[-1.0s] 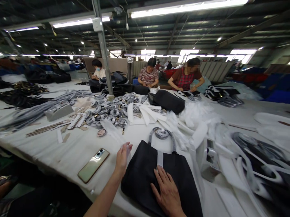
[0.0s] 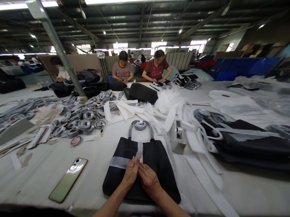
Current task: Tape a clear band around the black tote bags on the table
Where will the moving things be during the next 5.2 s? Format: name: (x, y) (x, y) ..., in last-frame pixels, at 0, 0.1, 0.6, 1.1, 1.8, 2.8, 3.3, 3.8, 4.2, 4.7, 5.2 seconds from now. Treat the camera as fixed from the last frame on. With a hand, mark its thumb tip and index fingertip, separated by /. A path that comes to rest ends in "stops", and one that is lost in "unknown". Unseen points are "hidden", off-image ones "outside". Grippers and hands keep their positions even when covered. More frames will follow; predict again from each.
clear plastic band: (126, 163) (127, 163) (136, 166) (137, 166) (135, 167) (134, 167) (137, 167) (137, 166) (142, 166) stops
clear plastic band: hidden hidden hidden hidden (197, 144) (138, 149) (148, 148) (150, 156) (135, 163) (135, 161) (131, 164)
right hand: (142, 174)/(135, 167) (141, 177)/(134, 169) (166, 172)/(165, 167) (163, 167)/(161, 160) (181, 150)/(181, 161) (145, 151)/(149, 156) (146, 149)/(149, 165) (147, 154)/(150, 166) (136, 170)/(141, 172) (139, 168)/(144, 171) (141, 164)/(141, 168)

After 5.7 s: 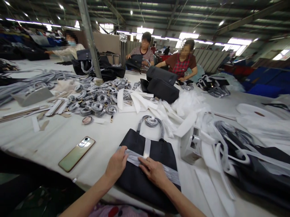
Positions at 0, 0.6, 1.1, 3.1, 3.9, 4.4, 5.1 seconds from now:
piece of clear tape: hidden hidden hidden (198, 147) (201, 160) (198, 160) (186, 159)
left hand: (126, 156)/(129, 151) (137, 180)/(135, 158) (134, 179)/(131, 158) (202, 148)/(198, 150) (208, 168)/(201, 169) (200, 161)/(197, 169) (169, 151)/(166, 155)

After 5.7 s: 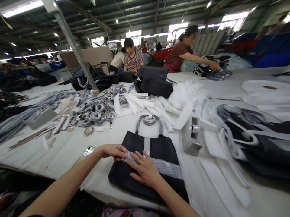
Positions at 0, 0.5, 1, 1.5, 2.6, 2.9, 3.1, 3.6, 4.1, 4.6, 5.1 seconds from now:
piece of clear tape: (127, 157) (124, 153) (125, 157) (127, 155) (125, 154) (124, 154) (123, 153) (121, 153) (120, 153) (118, 152) hidden
left hand: (129, 156)/(124, 160) (125, 149)/(123, 155) (128, 155)/(123, 159) (132, 156)/(124, 158) (124, 155)/(122, 156) (121, 155)/(122, 155) (120, 153)/(119, 153) (119, 151)/(116, 152) (120, 151)/(115, 153) (118, 151)/(115, 152) (130, 152)/(127, 156)

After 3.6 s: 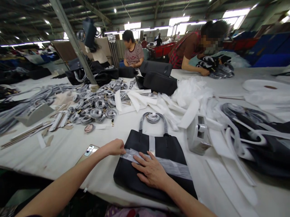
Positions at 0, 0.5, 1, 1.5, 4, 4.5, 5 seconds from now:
clear plastic band: (158, 164) (158, 164) (158, 164) (158, 164) (154, 165) (150, 163) (128, 150)
clear plastic band: (132, 156) (132, 156) (132, 156) (132, 156) (138, 159) (147, 159) (126, 149)
left hand: (124, 152)/(121, 153) (125, 151)/(120, 153) (123, 151)/(120, 152) (138, 153)/(133, 157) (143, 167)/(150, 157) (135, 151)/(139, 149) unknown

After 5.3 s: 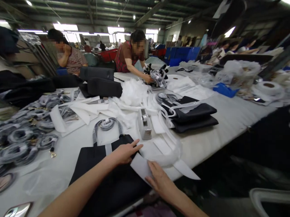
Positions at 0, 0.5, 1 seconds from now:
black tote bag: (109, 178) (116, 168) (116, 166)
white foam strip: (143, 167) (164, 148) (144, 145)
left hand: (129, 159)/(141, 147) (133, 152)/(131, 156) (135, 154)/(131, 157)
right hand: (148, 175)/(147, 160) (165, 145)/(164, 143) (148, 151)/(148, 150)

